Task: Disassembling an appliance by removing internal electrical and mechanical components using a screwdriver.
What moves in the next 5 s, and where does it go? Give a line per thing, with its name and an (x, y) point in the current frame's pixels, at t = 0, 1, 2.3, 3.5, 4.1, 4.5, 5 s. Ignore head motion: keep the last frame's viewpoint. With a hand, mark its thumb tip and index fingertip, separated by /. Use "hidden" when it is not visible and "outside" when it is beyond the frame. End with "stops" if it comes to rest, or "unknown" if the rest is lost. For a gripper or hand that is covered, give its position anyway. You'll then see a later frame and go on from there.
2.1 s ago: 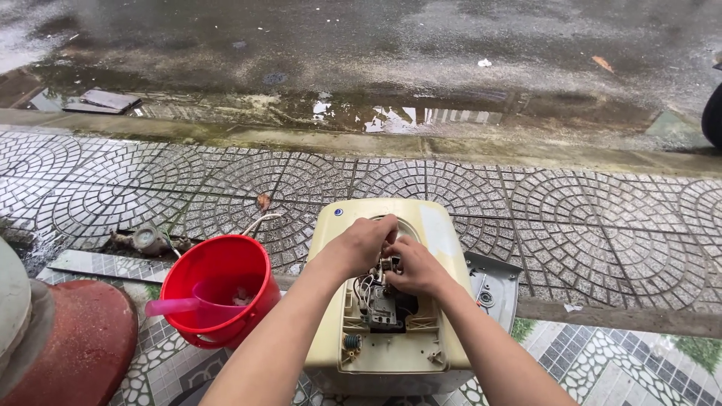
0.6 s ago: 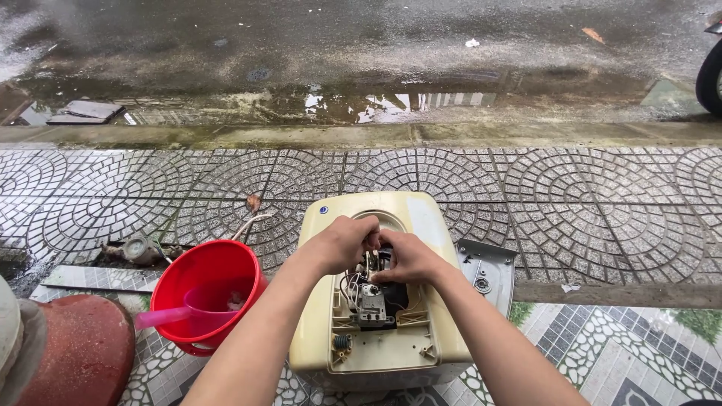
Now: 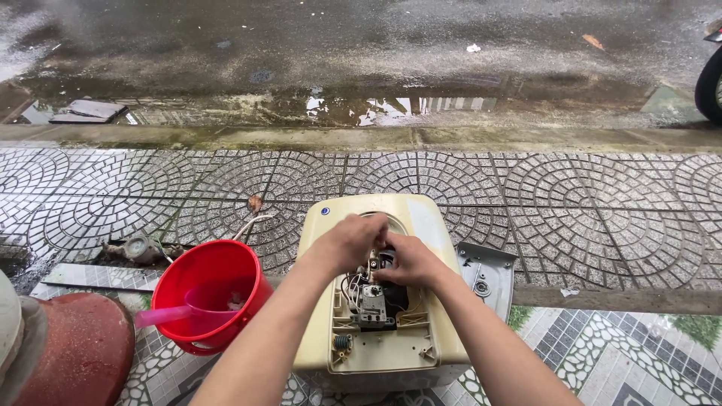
left hand: (374, 241)/(377, 242) (358, 245)/(369, 248) (380, 250)/(381, 248) (361, 247)/(377, 249) (362, 248)/(375, 252) (368, 238)/(375, 244) (347, 233)/(359, 239)
right hand: (375, 276)/(382, 252) (381, 271)/(378, 249) (376, 278)/(381, 259) (380, 275)/(383, 251) (391, 280)/(378, 254) (388, 272)/(381, 258) (375, 267)/(378, 262)

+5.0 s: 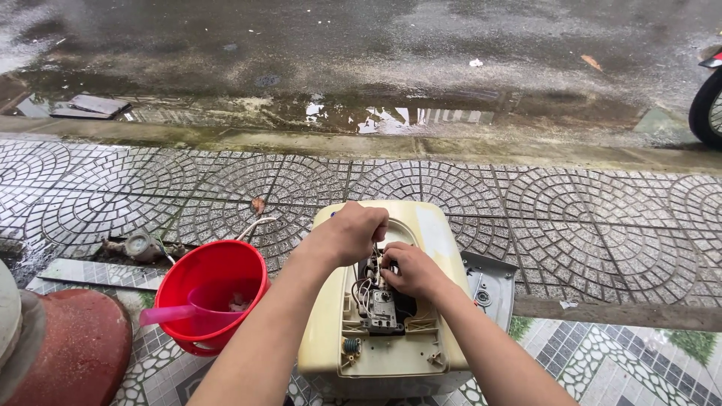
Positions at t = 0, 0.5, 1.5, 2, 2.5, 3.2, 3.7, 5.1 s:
left hand: (363, 236)/(374, 243) (354, 235)/(366, 245) (378, 247)/(389, 256) (381, 250)/(391, 258) (383, 253)/(393, 262) (379, 238)/(386, 245) (367, 238)/(379, 246) (375, 235)/(385, 245)
right hand: (383, 272)/(386, 267) (384, 272)/(386, 269) (394, 276)/(384, 261) (408, 250)/(396, 248) (399, 259)/(399, 262) (383, 273)/(387, 266) (386, 273)/(388, 268) (397, 243)/(400, 249)

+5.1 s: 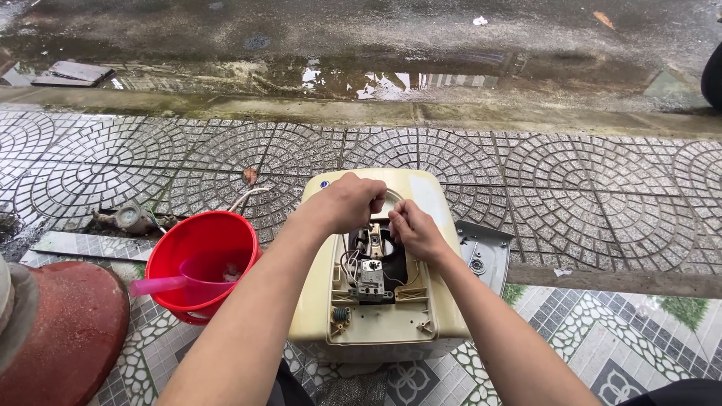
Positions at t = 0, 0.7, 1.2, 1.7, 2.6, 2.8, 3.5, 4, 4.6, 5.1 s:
small cream plastic component: (375, 241) (375, 241) (375, 241) (375, 241) (375, 241) (375, 241) (375, 241) (372, 237) (405, 201) hidden
left hand: (364, 204)/(375, 214) (374, 213)/(382, 221) (374, 211)/(381, 218) (381, 203)/(383, 200) unknown
right hand: (389, 213)/(392, 218) (493, 284)/(489, 292) (506, 261)/(494, 266) (376, 220)/(379, 194) (494, 267)/(492, 265) (486, 293)/(479, 292) (460, 225)/(472, 221) (373, 240)/(379, 226) (406, 199)/(404, 188) (486, 293)/(484, 286)

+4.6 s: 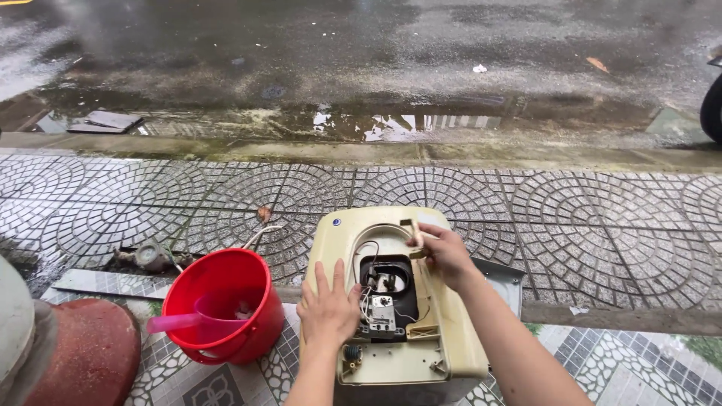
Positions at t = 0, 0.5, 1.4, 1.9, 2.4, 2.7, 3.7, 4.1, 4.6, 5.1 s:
blue and orange screwdriver: (479, 309) (479, 309) (479, 309) (486, 296) (426, 200) (362, 216) (311, 275) (315, 279) (354, 264) (362, 266)
left hand: (357, 281)/(336, 258) (353, 272)/(334, 254) (349, 271)/(333, 256) (351, 272)/(334, 257) (382, 210)/(370, 196) (379, 231)/(369, 213) (305, 290)/(300, 283) (303, 293)/(303, 291) (365, 278)/(355, 277) (370, 283)/(355, 285)
right hand: (416, 236)/(413, 226) (501, 331)/(498, 324) (461, 327)/(461, 328) (485, 282)/(491, 286) (414, 238)/(421, 232) (385, 266)/(375, 255) (385, 277)/(391, 275) stops

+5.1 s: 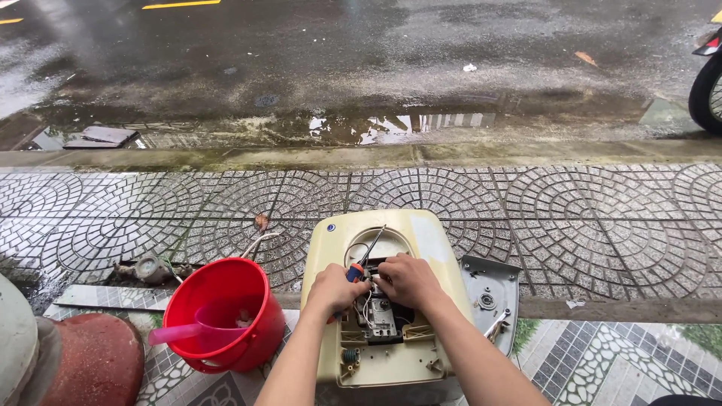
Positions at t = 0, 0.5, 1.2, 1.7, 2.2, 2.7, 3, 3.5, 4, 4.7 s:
blue and orange screwdriver: (357, 270) (354, 266) (362, 256) (360, 252) (360, 251) (360, 251) (356, 250) (335, 251) (354, 258) (366, 267)
left hand: (366, 286)/(352, 288) (358, 279)/(353, 281) (363, 269)/(355, 271) (362, 270)/(358, 270) (363, 273)/(359, 272) (362, 273)/(362, 270) (362, 269)/(360, 267) (363, 258)/(349, 266) (373, 277)/(369, 273) (362, 286)/(367, 279)

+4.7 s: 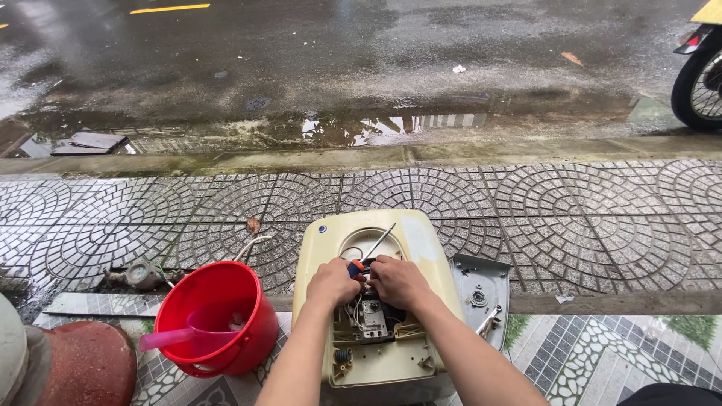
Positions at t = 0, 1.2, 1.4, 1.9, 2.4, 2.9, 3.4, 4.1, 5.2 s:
blue and orange screwdriver: (357, 266) (356, 268) (356, 267) (337, 262) (338, 261) (339, 262) (336, 259) (345, 242) (321, 267)
grey metal thermostat with wires: (373, 319) (373, 319) (373, 319) (373, 319) (373, 319) (373, 319) (370, 312) (391, 254) (379, 275)
left hand: (352, 286)/(357, 278) (360, 283)/(350, 280) (360, 283)/(352, 280) (353, 284)/(350, 285) (354, 284)/(352, 281) (355, 282)/(353, 279) (352, 276)/(349, 278) (381, 234)/(363, 245) (350, 259)/(348, 260)
right hand: (370, 281)/(376, 280) (373, 281)/(375, 280) (373, 282)/(375, 280) (370, 285)/(374, 282) (372, 286)/(374, 285) (372, 282)/(371, 284) (371, 351)/(362, 304) (404, 281)/(380, 222) (384, 317)/(369, 282)

